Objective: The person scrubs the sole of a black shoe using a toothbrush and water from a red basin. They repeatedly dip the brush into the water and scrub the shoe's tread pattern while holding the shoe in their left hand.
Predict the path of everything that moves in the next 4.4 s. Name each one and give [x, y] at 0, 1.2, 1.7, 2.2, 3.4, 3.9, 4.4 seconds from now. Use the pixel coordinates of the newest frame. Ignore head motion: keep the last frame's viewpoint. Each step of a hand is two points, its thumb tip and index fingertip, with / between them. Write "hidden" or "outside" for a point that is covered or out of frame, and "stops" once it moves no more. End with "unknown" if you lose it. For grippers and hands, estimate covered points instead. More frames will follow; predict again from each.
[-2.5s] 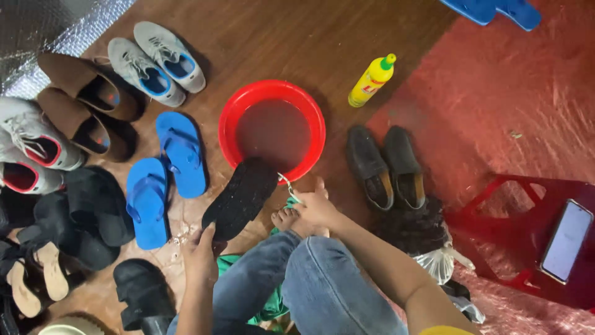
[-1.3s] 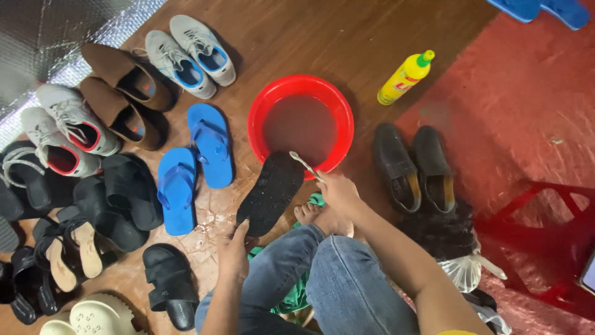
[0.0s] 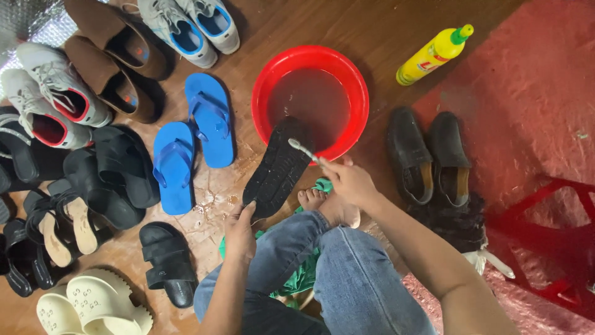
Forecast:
white toothbrush: [308, 154] [307, 144] [312, 146] [307, 150] [295, 169] [314, 174] [311, 155]
left hand: [256, 201]/[256, 197] [262, 207]/[264, 202] [262, 207]/[262, 199] [256, 203]/[258, 197] [256, 211]/[257, 211] stops
right hand: [325, 171]/[317, 160] [322, 173]/[312, 157] [326, 173]/[317, 161] [325, 180]/[311, 164] [326, 180]/[312, 165] [343, 182]/[332, 166] [331, 181]/[321, 165]

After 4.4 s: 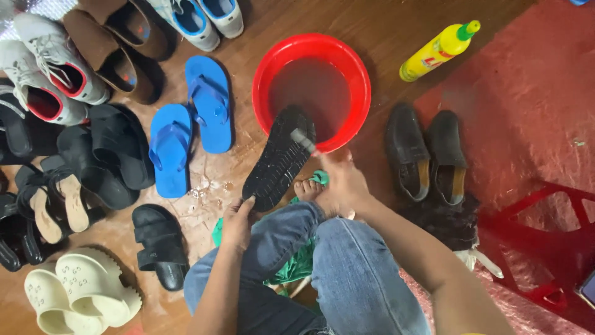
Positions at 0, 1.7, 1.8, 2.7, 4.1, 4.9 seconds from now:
white toothbrush: [310, 146] [307, 139] [282, 174] [290, 162] [308, 162] [303, 166]
left hand: [254, 196]/[255, 196] [256, 198]/[260, 195] [256, 200]/[261, 196] [264, 198]/[264, 192] [256, 192]/[257, 191] [264, 191]/[265, 186]
right hand: [328, 174]/[319, 157] [326, 165]/[330, 147] [312, 177]/[329, 162] [327, 165]/[318, 152] [343, 174]/[332, 160] [338, 178]/[325, 160]

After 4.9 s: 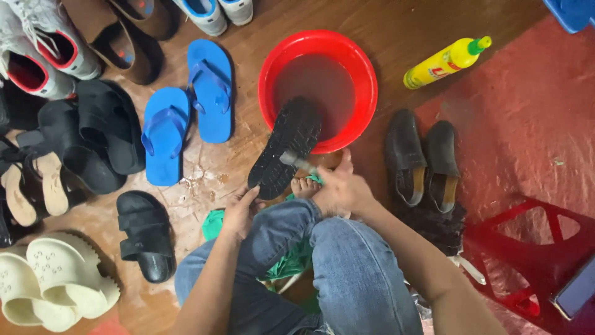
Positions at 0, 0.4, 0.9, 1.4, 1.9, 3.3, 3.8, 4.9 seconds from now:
white toothbrush: [300, 164] [314, 141] [298, 145] [289, 147] [300, 157] [307, 138] [336, 105] [288, 159]
right hand: [334, 178]/[322, 160] [328, 172]/[318, 152] [325, 165]/[315, 152] [320, 161]/[311, 149] [330, 169]/[318, 154] [327, 163]/[320, 148] [344, 122]/[342, 115] [318, 171]/[306, 157]

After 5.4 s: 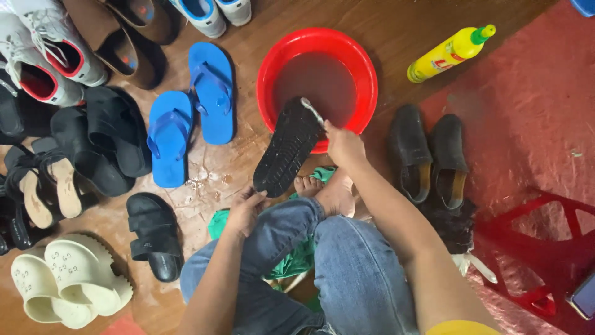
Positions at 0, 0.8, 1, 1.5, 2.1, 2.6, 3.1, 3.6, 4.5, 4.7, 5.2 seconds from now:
white toothbrush: [315, 114] [320, 142] [304, 168] [321, 139] [321, 156] [312, 130] [305, 128] [316, 119] [323, 137] [298, 165] [296, 149]
right hand: [328, 142]/[321, 126] [338, 169]/[328, 155] [335, 186]/[323, 166] [334, 162]/[327, 149] [337, 181]/[328, 166] [326, 156]/[319, 142] [320, 158]/[312, 144] [328, 140]/[323, 131] [330, 168]/[326, 153] [327, 178]/[318, 163] [324, 169]/[317, 154]

